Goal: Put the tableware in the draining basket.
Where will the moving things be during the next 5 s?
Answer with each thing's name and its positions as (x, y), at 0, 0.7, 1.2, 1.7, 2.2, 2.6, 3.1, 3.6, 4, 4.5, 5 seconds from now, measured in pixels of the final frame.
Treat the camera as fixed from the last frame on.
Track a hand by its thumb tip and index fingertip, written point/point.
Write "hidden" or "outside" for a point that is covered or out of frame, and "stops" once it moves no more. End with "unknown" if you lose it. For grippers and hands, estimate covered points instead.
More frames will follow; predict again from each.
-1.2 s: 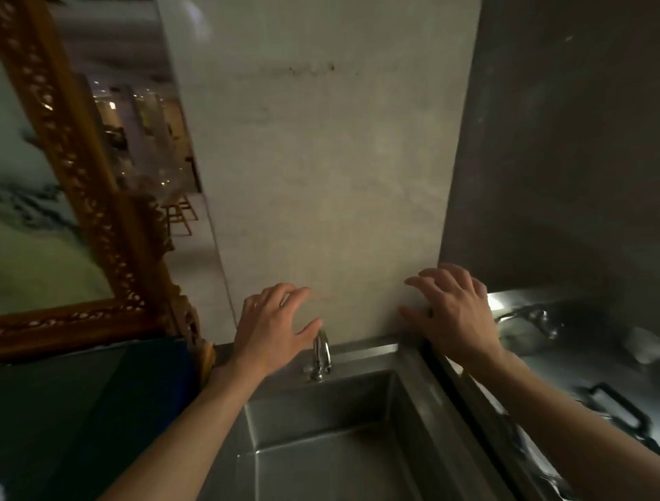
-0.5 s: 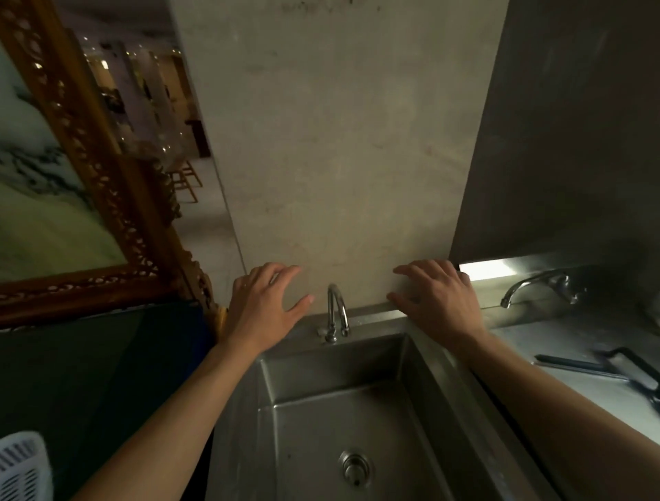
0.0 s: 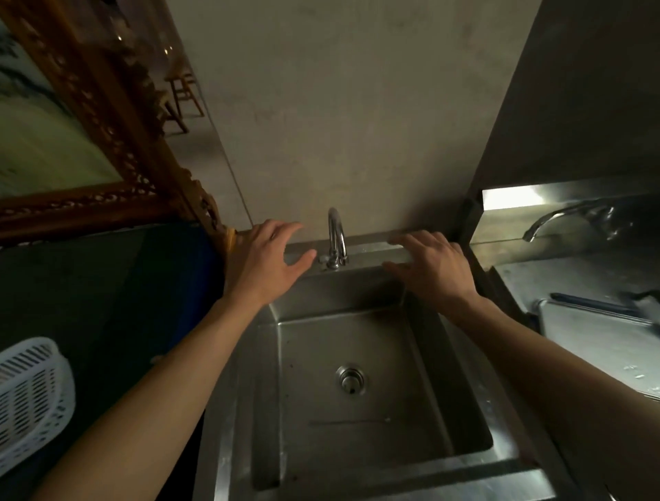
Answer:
long twisted metal bar spoon: (351, 421) (351, 421) (351, 421) (351, 421) (350, 419) (350, 420) (350, 398) (331, 331) (308, 268) (306, 187) (277, 194)
left hand: (314, 251)/(301, 226) (319, 301)/(311, 283) (316, 355)/(310, 342) (326, 398)/(324, 385) (329, 421)/(330, 416) (327, 420)/(332, 416) (327, 401)/(327, 397) (303, 338)/(303, 337) (280, 274)/(277, 274) (270, 197)/(269, 194) (236, 210)/(234, 207)
right hand: (386, 263)/(392, 238) (385, 302)/(387, 284) (379, 348)/(384, 339) (376, 388)/(377, 380) (369, 417)/(367, 408) (374, 420)/(363, 408) (373, 395)/(370, 389) (360, 329)/(357, 325) (345, 266)/(344, 262) (355, 182)/(348, 175) (327, 187)/(318, 181)

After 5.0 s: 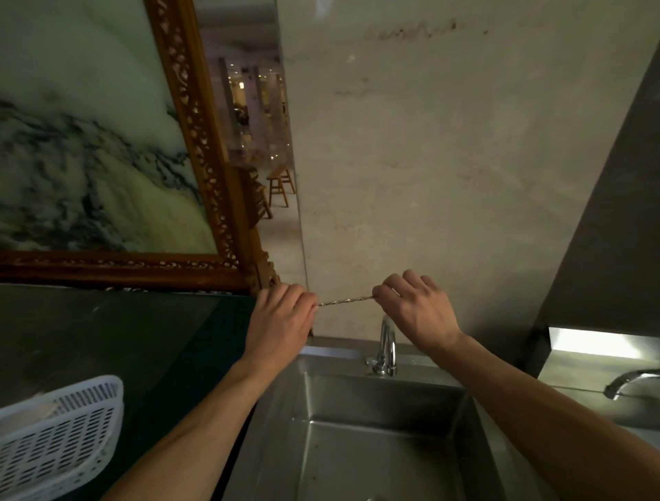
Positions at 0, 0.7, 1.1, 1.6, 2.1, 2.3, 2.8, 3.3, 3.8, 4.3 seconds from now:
long twisted metal bar spoon: (344, 301) (75, 377) outside outside outside outside outside (15, 449) (34, 462) (35, 467)
left hand: (309, 308)/(307, 304) (21, 398)/(28, 393) outside outside outside outside outside outside outside/(7, 474) outside/(7, 477)
right hand: (388, 301)/(380, 295) (166, 354)/(145, 349) (24, 411)/outside (38, 398)/(13, 395) (40, 403)/(12, 396) (33, 401)/(13, 392) (42, 409)/(31, 403) (68, 438)/(57, 428) (68, 458)/(66, 449) (69, 461)/(68, 452)

